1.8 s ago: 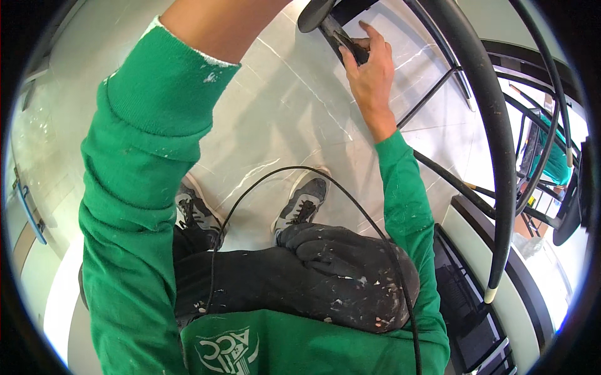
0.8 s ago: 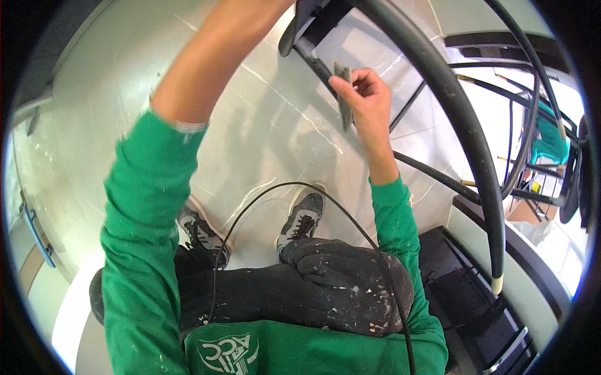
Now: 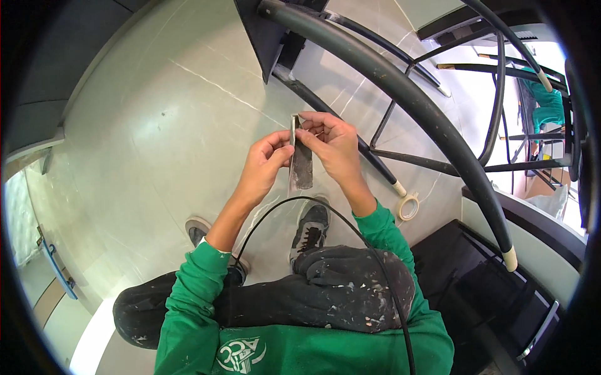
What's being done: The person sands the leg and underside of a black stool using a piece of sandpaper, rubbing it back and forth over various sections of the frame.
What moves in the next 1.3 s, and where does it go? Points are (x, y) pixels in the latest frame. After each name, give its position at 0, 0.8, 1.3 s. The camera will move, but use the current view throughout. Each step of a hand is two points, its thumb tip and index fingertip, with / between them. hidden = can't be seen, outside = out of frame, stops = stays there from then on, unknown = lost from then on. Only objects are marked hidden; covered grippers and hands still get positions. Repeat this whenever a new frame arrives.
folded sandpaper: (300, 157) (298, 140) (308, 149)
left hand: (290, 144)/(298, 134) (305, 146)/(299, 129) (307, 142)/(306, 141)

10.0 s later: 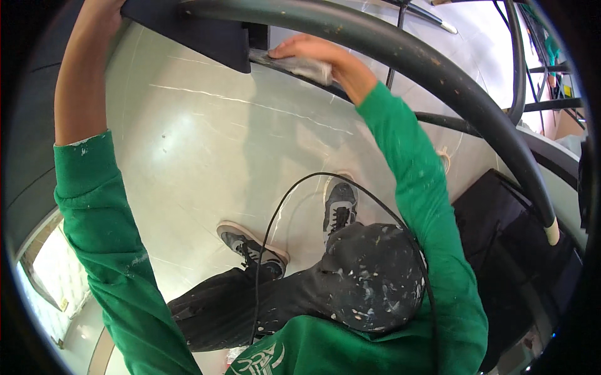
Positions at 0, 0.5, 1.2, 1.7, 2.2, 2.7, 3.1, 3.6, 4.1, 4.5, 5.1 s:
folded sandpaper: (305, 68) (263, 76) (297, 64) (267, 57) (285, 93) (529, 88) (477, 138) (483, 141) (479, 193) (388, 67) (189, 55)
black bar stool with sanded joints: (390, 45) (384, 36) (371, 21) (361, 22) (340, 26) outside outside outside outside outside outside
right hand: (275, 51)/(275, 56) (259, 74)/(266, 68) (294, 67)/(296, 59) (266, 58)/(267, 55) (279, 101)/(275, 91) (524, 29)/(433, 5) (444, 79)/(399, 81) (457, 89)/(424, 98) (464, 142)/(435, 134) (320, 16)/(323, 8) (183, 50)/(187, 48)

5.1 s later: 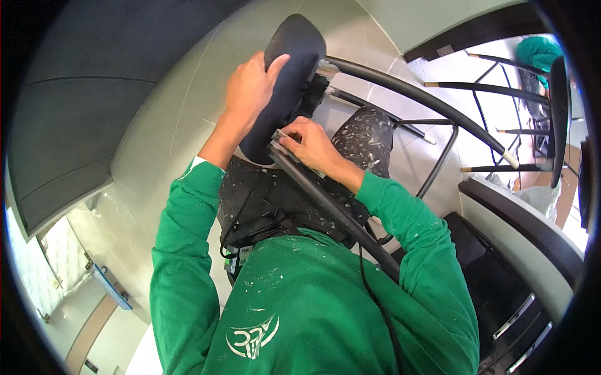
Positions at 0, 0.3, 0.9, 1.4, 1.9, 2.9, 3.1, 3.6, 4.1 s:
folded sandpaper: (285, 141) (286, 144) (286, 139) (286, 144) (283, 133) (279, 139) (275, 132) stops
black bar stool with sanded joints: (343, 122) (335, 116) (334, 115) (333, 116) (333, 114) (349, 129) stops
left hand: (287, 58)/(262, 70) (290, 59)/(263, 72) (291, 57)/(266, 69) (289, 58)/(265, 70) (291, 56)/(267, 71) (283, 51)/(262, 58) stops

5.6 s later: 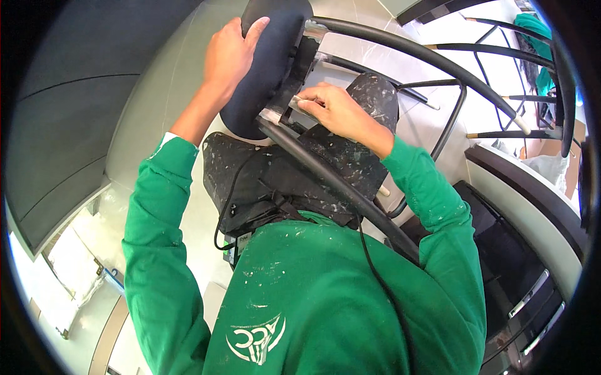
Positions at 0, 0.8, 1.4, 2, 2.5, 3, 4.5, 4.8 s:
folded sandpaper: (300, 104) (282, 118) (281, 116) (279, 115) (271, 114) (269, 114) (277, 112) (276, 113)
left hand: (268, 20)/(239, 36) (270, 20)/(243, 36) (273, 19)/(247, 35) (270, 20)/(245, 34) (271, 22)/(245, 37) (270, 19)/(243, 33) (267, 17)/(250, 28) (265, 16)/(249, 28)
right hand: (300, 108)/(296, 102) (287, 118)/(283, 113) (285, 114)/(279, 108) (286, 117)/(280, 111) (280, 116)/(274, 110) (277, 113)/(267, 107) (283, 112)/(274, 108) (284, 115)/(276, 109)

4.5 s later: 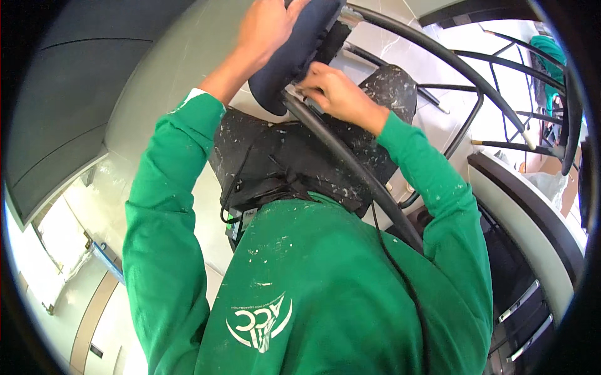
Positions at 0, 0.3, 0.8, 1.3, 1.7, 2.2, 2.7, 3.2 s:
folded sandpaper: (299, 90) (298, 90) (291, 89) (347, 105) (377, 74) (383, 68) (393, 123) (360, 116)
black bar stool with sanded joints: (355, 77) (352, 76) (349, 78) (351, 76) (348, 81) (345, 83) (368, 75) (368, 75)
left hand: outside/(282, 3) outside/(283, 4) outside/(277, 9) outside (313, 139)/(298, 86) (317, 144)/(299, 87) (373, 140)/(368, 118) (362, 116)/(350, 109)
right hand: (304, 90)/(296, 85) (305, 93)/(297, 86) (303, 93)/(296, 89) (351, 110)/(348, 102) (380, 83)/(379, 72) (387, 76)/(387, 64) (391, 87)/(376, 86) (369, 108)/(368, 88)

